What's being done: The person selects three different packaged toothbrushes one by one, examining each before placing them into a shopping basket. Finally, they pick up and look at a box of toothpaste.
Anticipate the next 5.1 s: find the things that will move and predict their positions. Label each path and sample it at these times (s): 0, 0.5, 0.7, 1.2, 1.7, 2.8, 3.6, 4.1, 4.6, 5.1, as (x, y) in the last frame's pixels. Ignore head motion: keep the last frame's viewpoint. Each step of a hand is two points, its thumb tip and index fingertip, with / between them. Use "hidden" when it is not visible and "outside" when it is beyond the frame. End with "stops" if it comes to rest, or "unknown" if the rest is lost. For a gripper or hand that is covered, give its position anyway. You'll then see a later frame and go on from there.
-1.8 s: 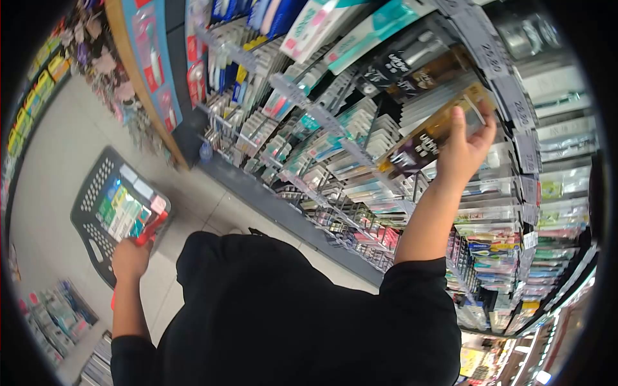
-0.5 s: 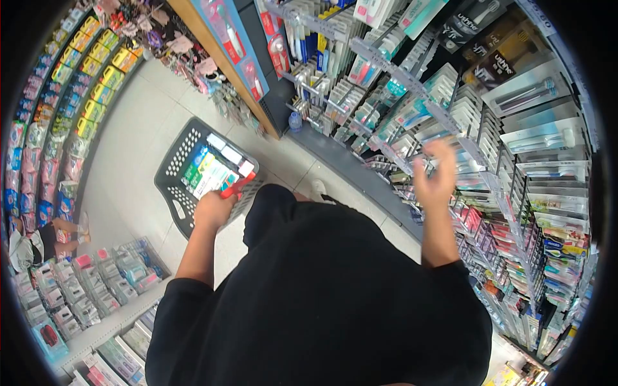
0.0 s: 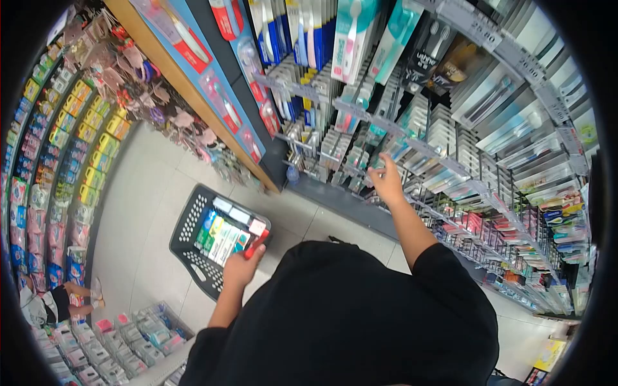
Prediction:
twin toothbrush pack with teal label: (380, 125) (369, 130) (365, 142) (348, 198) (344, 199) (338, 208) (330, 207) (331, 207) (332, 205) (335, 210)
left hand: (262, 248)/(249, 263) (262, 252)/(249, 262) (261, 254)/(248, 263) (276, 254)/(255, 236) (304, 247)/(310, 227) (317, 269)/(321, 245) (313, 270)/(316, 243) (312, 268)/(315, 242) (309, 269)/(311, 244) (311, 263)/(311, 231)
right hand: (370, 170)/(380, 156) (377, 124)/(384, 125) (371, 141)/(376, 138) (355, 197)/(356, 195) (367, 195)/(360, 183) (331, 231)/(335, 199) (327, 244)/(326, 213) (334, 237)/(326, 214) (329, 245)/(321, 218) (333, 230)/(343, 198)

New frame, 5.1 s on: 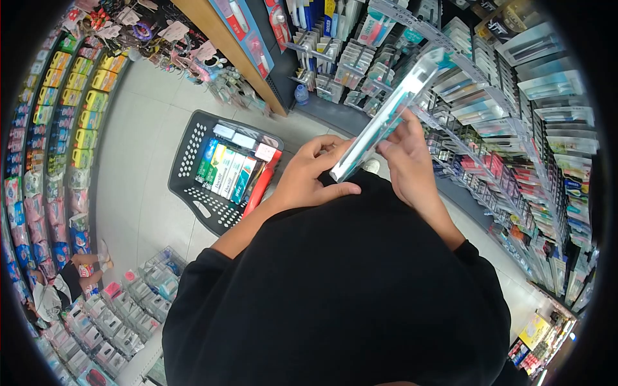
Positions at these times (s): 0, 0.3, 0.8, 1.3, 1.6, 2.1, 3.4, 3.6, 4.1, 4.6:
gray shopping basket with red handle: (224, 170) (224, 170) (224, 170) (224, 170) (224, 170) (224, 170) (248, 143) (247, 143) (245, 144) (241, 145)
twin toothbrush pack with teal label: (390, 114) (405, 130) (410, 135) (409, 135) (395, 137) (394, 112) (415, 52) (417, 48) (417, 39) (416, 36)
left hand: (354, 184)/(357, 140) (358, 187)/(364, 143) (362, 193)/(353, 143) (362, 194)/(353, 146) (341, 161)/(359, 160) (322, 163)/(322, 152) (288, 169)/(278, 162) stops
right hand: (385, 141)/(393, 104) (394, 151)/(399, 100) (412, 165)/(397, 98) (412, 166)/(393, 112) (442, 124)/(446, 95) (417, 102)/(427, 82) (424, 55)/(432, 38) (425, 53)/(433, 38) (418, 44)/(429, 25) (400, 91)/(401, 66)

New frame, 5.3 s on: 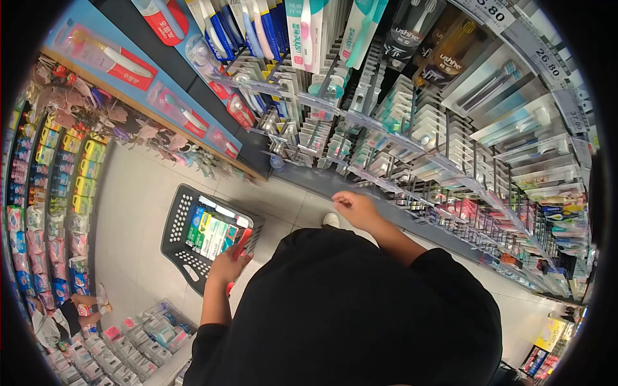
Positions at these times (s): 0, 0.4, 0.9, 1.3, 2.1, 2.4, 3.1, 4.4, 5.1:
gray shopping basket with red handle: (210, 234) (207, 238) (203, 239) (200, 240) (194, 246) (199, 244) (197, 243) (198, 247) (209, 251)
white toothbrush in clear pack with black label: hidden hidden hidden hidden hidden hidden hidden (490, 170) (453, 290)
right hand: (335, 205)/(335, 199) (332, 216)/(333, 208) (318, 242)/(321, 234) (304, 242)/(307, 238) (307, 244)/(311, 240) (307, 246)/(314, 250) unknown

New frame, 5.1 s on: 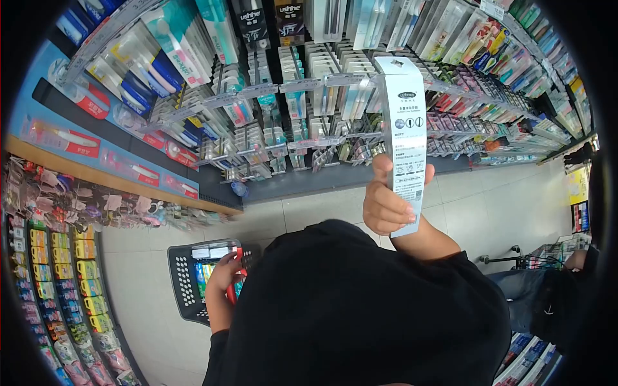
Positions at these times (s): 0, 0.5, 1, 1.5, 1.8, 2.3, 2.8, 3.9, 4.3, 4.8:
gray shopping basket with red handle: (210, 281) (227, 282) (242, 283) (257, 278) (259, 276) (260, 277) (259, 278) (216, 285) (206, 281) (202, 276)
white toothbrush in clear pack with black label: (406, 145) (435, 142) (463, 156) (471, 159) (472, 169) (453, 150) (439, 143) outside hidden hidden
left hand: (240, 263)/(238, 252) (234, 268)/(232, 253) (241, 273)/(238, 258) (258, 281)/(252, 264) (259, 282)/(252, 263) (259, 281)/(252, 264) (260, 282)/(252, 265) (262, 281)/(257, 267) (262, 269)/(263, 264) (258, 257)/(259, 252)
right hand: (435, 165)/(391, 163) (473, 156)/(444, 166) (493, 170)/(473, 179) (492, 164)/(481, 182) (495, 176)/(477, 177) (462, 177)/(454, 150) (445, 172)/(447, 148) unknown

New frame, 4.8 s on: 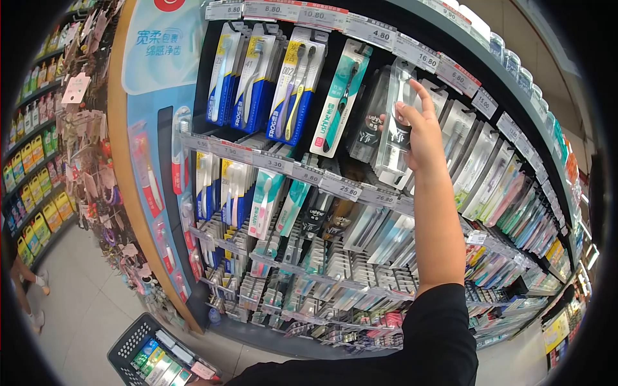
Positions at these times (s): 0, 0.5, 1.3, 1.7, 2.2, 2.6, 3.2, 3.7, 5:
gray shopping basket with red handle: (161, 360) (160, 364) (172, 385) outside outside outside outside outside outside
white toothbrush in clear pack with black label: (398, 121) (387, 118) (372, 126) stops
left hand: (221, 377)/(222, 374) (218, 385)/(219, 382) outside outside outside outside outside outside outside
right hand: (399, 104)/(406, 83) (386, 106)/(397, 89) outside/(324, 383) (302, 384)/(296, 377) outside outside outside outside outside

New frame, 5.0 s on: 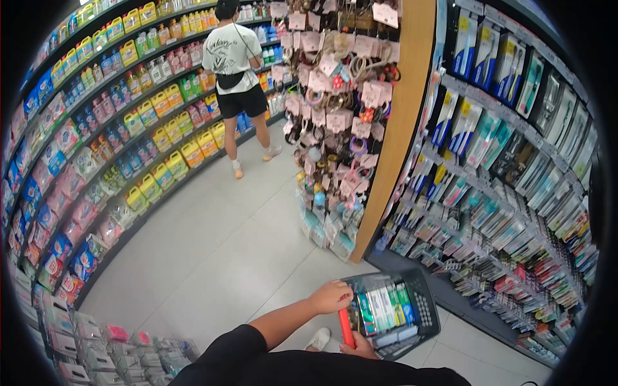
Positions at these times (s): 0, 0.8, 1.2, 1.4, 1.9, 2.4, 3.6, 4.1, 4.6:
gray shopping basket with red handle: (388, 311) (445, 308) (467, 301) (474, 299) (487, 304) (499, 312) (536, 336) (547, 332) (549, 336)
left hand: (350, 299)/(347, 298) (419, 292)/(412, 288) (454, 297)/(444, 289) (462, 301)/(453, 293) (479, 306)/(472, 302) (494, 320)/(486, 316) (530, 338)/(526, 337) (544, 338)/(541, 338) (551, 338)/(547, 339)
right hand: (340, 345)/(341, 336) (405, 301)/(416, 298) (431, 304)/(435, 313) (445, 299)/(450, 310) (466, 308)/(467, 320) (485, 320)/(483, 333) (527, 345)/(524, 352) (543, 342)/(539, 349) (546, 346)/(544, 351)

